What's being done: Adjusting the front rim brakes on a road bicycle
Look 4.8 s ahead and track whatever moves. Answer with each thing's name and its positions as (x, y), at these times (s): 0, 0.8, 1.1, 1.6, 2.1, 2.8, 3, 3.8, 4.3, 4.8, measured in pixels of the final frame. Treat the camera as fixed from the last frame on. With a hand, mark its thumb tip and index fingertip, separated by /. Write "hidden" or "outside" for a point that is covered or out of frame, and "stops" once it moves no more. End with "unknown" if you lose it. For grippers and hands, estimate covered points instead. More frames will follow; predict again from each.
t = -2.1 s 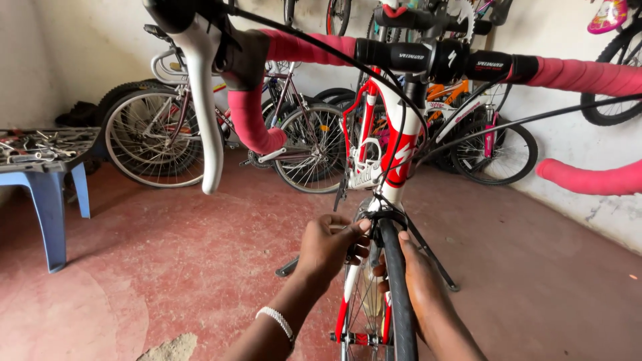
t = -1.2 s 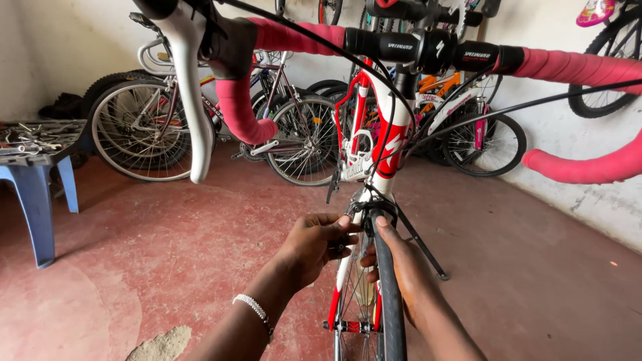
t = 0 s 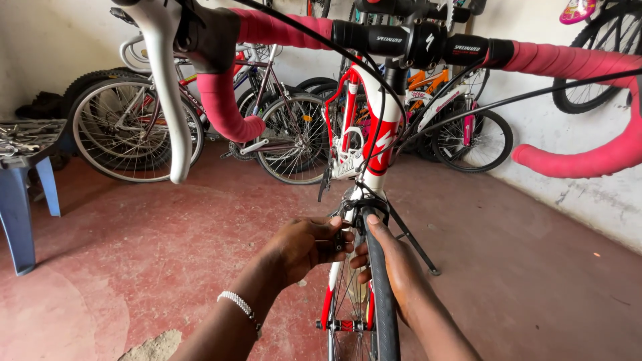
folding hex key multi-tool: (338, 240) (340, 239) (340, 240) (321, 243) (332, 211) (322, 217) (331, 223) (339, 246) (336, 235) (340, 225)
front wheel of red and white road bicycle: (376, 298) (375, 296) (377, 298) (382, 289) (382, 267) (386, 267) (373, 299) stops
left hand: (339, 221)/(347, 228) (346, 234)/(342, 239) (346, 234)/(349, 237) (320, 232)/(331, 234) (354, 201)/(348, 206) (346, 215)/(344, 212) (333, 195)/(335, 215) (338, 191)/(350, 241) (337, 215)/(356, 222) (333, 208)/(345, 211)
right hand: (373, 216)/(352, 253) (370, 216)/(352, 253) (369, 217)/(357, 254) (372, 218)/(358, 257) (373, 217)/(357, 252) (373, 215)/(356, 254) (397, 217)/(389, 251) (356, 229)/(354, 231) (350, 236)/(351, 223) (361, 241)/(349, 231)

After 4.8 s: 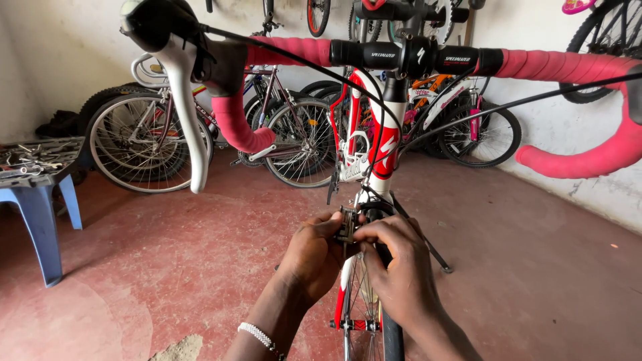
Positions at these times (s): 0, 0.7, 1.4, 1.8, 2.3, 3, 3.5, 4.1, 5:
folding hex key multi-tool: (347, 230) (342, 244) (348, 245) (347, 233) (327, 229) (319, 228) (352, 246) (372, 243) (391, 247)
front wheel of red and white road bicycle: (378, 308) (378, 308) (378, 308) (378, 308) (368, 287) (377, 297) (407, 309) (402, 294) (426, 307)
left hand: (340, 213)/(351, 217) (353, 225)/(367, 236) (355, 238)/(363, 249) (359, 236)/(365, 238) (338, 232)/(340, 235) (341, 219)/(345, 212) (375, 242)/(373, 233) (390, 242)/(392, 238) (406, 249)/(391, 236)
right hand: (367, 244)/(356, 236) (352, 240)/(359, 226) (372, 235)/(366, 227) (354, 232)/(365, 218) (357, 246)/(385, 220) (394, 291)/(381, 261) (459, 286)/(441, 263) (470, 255)/(474, 238) (465, 236)/(470, 225)

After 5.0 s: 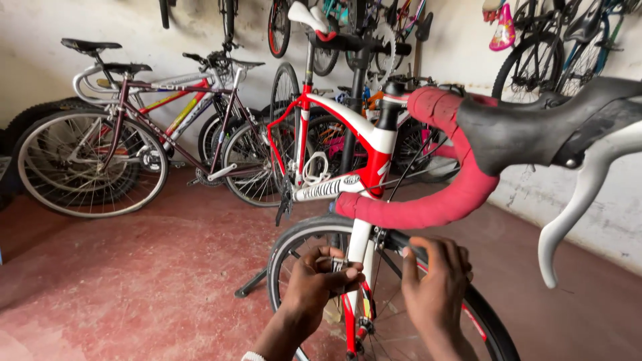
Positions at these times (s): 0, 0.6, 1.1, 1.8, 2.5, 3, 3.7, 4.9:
folding hex key multi-tool: (341, 268) (335, 266) (331, 265) (333, 271) (330, 269) (341, 268) (338, 277) (340, 242)
front wheel of red and white road bicycle: (373, 325) (362, 332) (362, 332) (362, 332) (362, 332) (362, 332) (362, 332) (363, 317)
left hand: (355, 269)/(341, 257) (327, 247)/(333, 246) (331, 261)/(325, 244) (326, 257)/(337, 248) (328, 260)/(330, 248) (339, 256)/(338, 247) (337, 255)/(338, 258) (350, 238)/(358, 241)
right hand: (407, 253)/(411, 243) (357, 265)/(357, 277) (341, 278)/(344, 277) (341, 279)/(342, 274) (335, 293)/(338, 272) (343, 276)/(348, 268) (339, 297)/(339, 283) (381, 242)/(383, 236)

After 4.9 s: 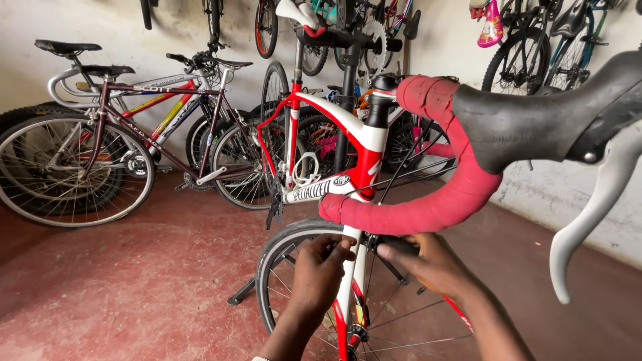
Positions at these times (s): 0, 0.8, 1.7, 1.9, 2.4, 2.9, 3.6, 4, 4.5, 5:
folding hex key multi-tool: (336, 247) (341, 240) hidden hidden hidden hidden (320, 247) (321, 245) (324, 243) (326, 241)
left hand: (347, 242)/(355, 245) (353, 230)/(350, 238) (345, 260)/(358, 224) (346, 258)/(354, 231) (355, 248)/(357, 242) (352, 258)/(352, 238) (316, 229)/(326, 245) (337, 240)/(333, 252) (343, 236)/(345, 245) (351, 242)/(340, 238)
right hand: (380, 246)/(382, 238) (369, 260)/(384, 242) (365, 261)/(384, 248) (366, 261)/(385, 251) stops

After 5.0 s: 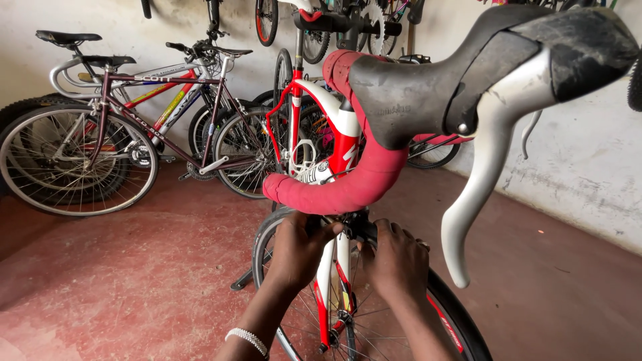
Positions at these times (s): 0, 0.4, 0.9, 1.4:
left hand: (342, 228)/(331, 224) (338, 230)/(341, 208) (335, 224)/(329, 221) (342, 229)/(334, 238)

